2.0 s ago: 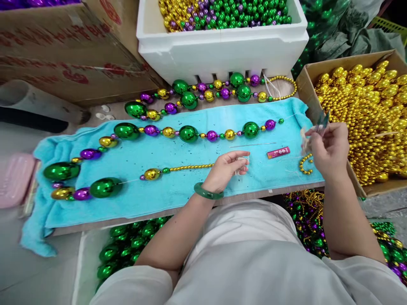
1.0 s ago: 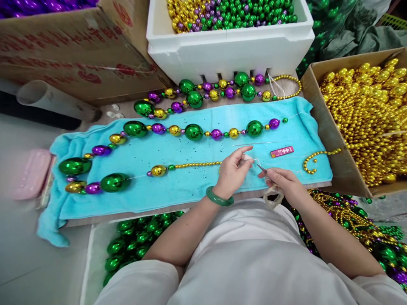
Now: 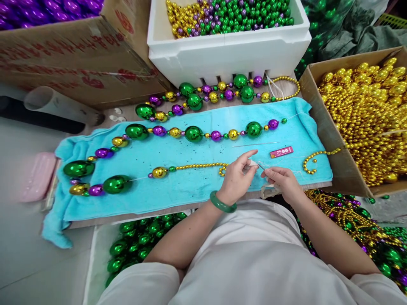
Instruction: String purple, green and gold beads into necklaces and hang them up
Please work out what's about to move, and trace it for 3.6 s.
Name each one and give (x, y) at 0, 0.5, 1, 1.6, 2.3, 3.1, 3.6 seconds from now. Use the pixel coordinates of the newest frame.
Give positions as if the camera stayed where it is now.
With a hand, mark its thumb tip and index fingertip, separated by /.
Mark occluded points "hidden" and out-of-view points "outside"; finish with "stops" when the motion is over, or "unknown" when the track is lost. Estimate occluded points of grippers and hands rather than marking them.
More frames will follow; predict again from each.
purple, green and gold bead necklace: (160, 131) (160, 131) (160, 130) (161, 130) (159, 129) (146, 131) (139, 130)
small scissors with wrapped handles: (268, 175) (271, 175) (270, 177) (269, 177) (277, 166) (280, 169) (280, 169)
left hand: (256, 167)/(257, 151) (257, 167)/(256, 150) (257, 168)/(257, 151) (259, 168)/(261, 151) (253, 159)/(253, 145) (241, 161)/(244, 157) (227, 160)/(227, 164)
right hand: (265, 170)/(262, 178) (268, 167)/(265, 175) (267, 171)/(264, 179) (267, 170)/(264, 178) (269, 162)/(269, 160) (237, 155)/(238, 155) (290, 115)/(284, 112)

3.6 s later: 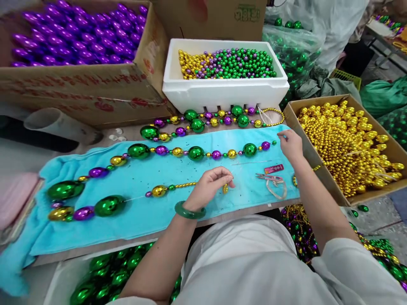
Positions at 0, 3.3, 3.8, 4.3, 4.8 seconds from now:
purple, green and gold bead necklace: (162, 151) (149, 186) (179, 173) (176, 179) (154, 175)
left hand: (233, 176)/(232, 179) (166, 123)/(172, 123) (211, 139)/(213, 142) (201, 134)/(201, 136) (222, 114)/(224, 118)

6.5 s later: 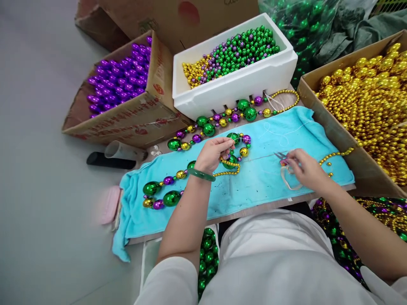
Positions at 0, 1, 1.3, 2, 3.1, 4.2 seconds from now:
small scissors with wrapped handles: (289, 167) (253, 165) (252, 166) (254, 161) (258, 159) (300, 149)
right hand: (287, 160)/(286, 163) (249, 147)/(242, 152) (248, 149)/(242, 155) (250, 145)/(247, 151) (254, 142)/(251, 149) (234, 154)/(233, 149)

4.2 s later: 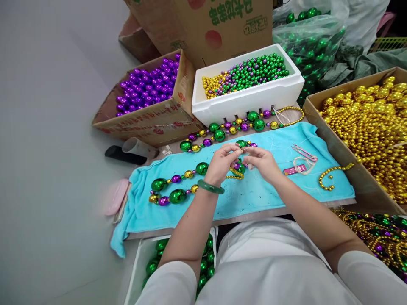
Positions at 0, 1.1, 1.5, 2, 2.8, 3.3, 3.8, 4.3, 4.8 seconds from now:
purple, green and gold bead necklace: (202, 169) hidden hidden hidden (218, 150) (206, 154) (212, 150) stops

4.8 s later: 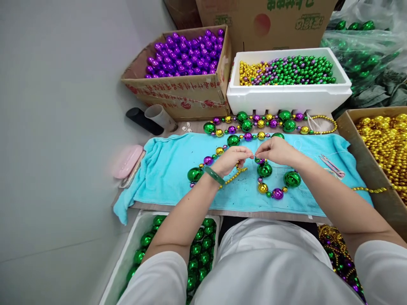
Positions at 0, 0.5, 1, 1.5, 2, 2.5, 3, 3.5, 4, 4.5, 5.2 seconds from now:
right hand: (258, 156)/(256, 158) (257, 157)/(254, 159) (258, 156)/(262, 157) (257, 156)/(257, 158) (257, 156)/(256, 158) (258, 149)/(252, 149) (257, 159)/(256, 158) (257, 159)/(251, 154) (256, 156)/(260, 155) (270, 154)/(273, 151) (257, 153)/(263, 153)

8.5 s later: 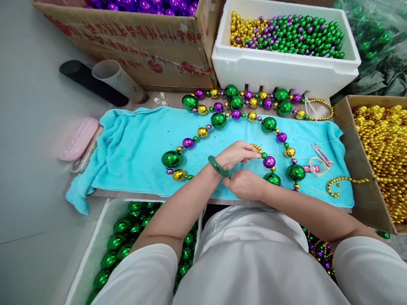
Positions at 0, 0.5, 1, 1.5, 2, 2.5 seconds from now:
left hand: (261, 157)/(259, 158) (257, 158)/(255, 159) (251, 158)/(250, 160) (250, 158)/(249, 159) (247, 158)/(248, 161) (243, 158)/(244, 155)
right hand: (232, 185)/(230, 185) (228, 191)/(224, 189) (243, 179)/(243, 179) (255, 164)/(252, 162) (261, 155)/(260, 157) (263, 153)/(264, 154)

